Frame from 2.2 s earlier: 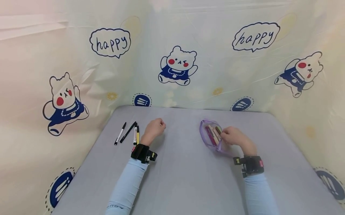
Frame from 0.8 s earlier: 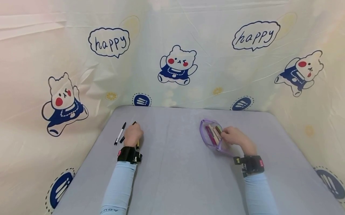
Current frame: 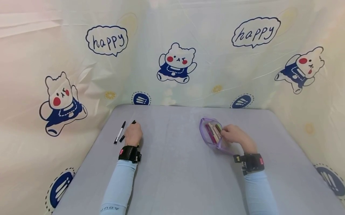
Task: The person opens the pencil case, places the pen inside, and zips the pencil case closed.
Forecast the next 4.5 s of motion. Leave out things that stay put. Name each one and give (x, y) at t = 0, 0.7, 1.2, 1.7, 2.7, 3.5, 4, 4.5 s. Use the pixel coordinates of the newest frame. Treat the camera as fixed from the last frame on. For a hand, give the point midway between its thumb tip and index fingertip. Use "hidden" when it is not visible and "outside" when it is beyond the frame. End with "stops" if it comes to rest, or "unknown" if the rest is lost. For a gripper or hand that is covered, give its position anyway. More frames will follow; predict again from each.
yellow pen with black cap: (139, 138) (141, 137) (146, 132) (153, 131) (169, 127) (185, 126) (195, 131) (204, 132)
left hand: (132, 134) (135, 133) (141, 130) (147, 129) (164, 126) (179, 123) (190, 128) (198, 131)

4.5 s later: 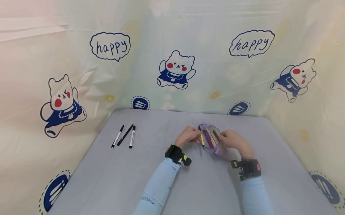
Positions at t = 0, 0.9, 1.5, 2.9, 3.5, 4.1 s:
yellow pen with black cap: (202, 137) (213, 140) (215, 137) stops
left hand: (196, 135) (206, 133) (204, 132) (175, 126) (161, 127) (150, 128)

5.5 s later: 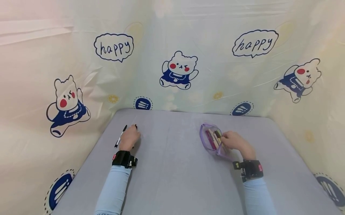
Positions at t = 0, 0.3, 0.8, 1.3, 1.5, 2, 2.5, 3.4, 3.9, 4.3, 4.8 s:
thick white marker with black cap: (135, 136) (135, 136) (136, 136) (141, 135) (143, 136) (148, 135) (154, 132) (172, 132) (182, 135) (191, 137) (199, 137)
left hand: (131, 133) (129, 137) (131, 139) (135, 138) (137, 137) (142, 137) (150, 133) (168, 133) (178, 136) (187, 138) (195, 137)

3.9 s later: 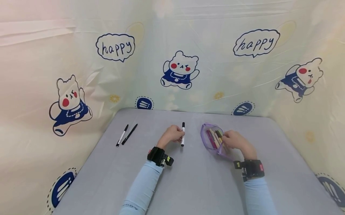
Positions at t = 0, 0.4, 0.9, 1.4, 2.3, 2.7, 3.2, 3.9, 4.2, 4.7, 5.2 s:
thick white marker with black cap: (183, 134) (192, 136) (200, 137) (206, 136) (214, 137) (217, 137) stops
left hand: (179, 135) (188, 138) (196, 136) (202, 137) (210, 137) (212, 137) (210, 134) (196, 132) (189, 131) (178, 129) (167, 125)

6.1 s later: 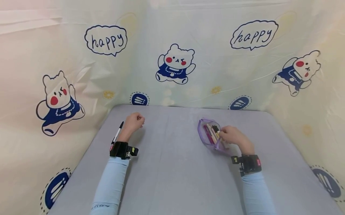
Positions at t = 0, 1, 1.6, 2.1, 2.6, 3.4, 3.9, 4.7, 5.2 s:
slim black pen: (125, 131) (125, 131) (125, 131) (127, 130) (132, 129) (142, 128) (147, 129) (155, 129) (166, 127)
left hand: (138, 120) (122, 128) (118, 134) (120, 135) (125, 132) (136, 130) (141, 132) (150, 131) (161, 129)

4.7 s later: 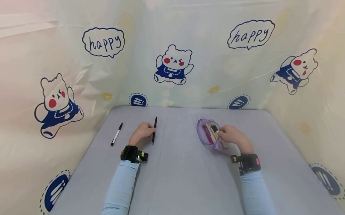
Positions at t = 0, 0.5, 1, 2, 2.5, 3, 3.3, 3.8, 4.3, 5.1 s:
slim black pen: (154, 130) (164, 127) (178, 127) (199, 134) (208, 132) (213, 132) stops
left hand: (149, 131) (159, 129) (173, 129) (195, 137) (203, 134) (204, 132) (197, 131) (174, 125) (153, 120) (121, 124)

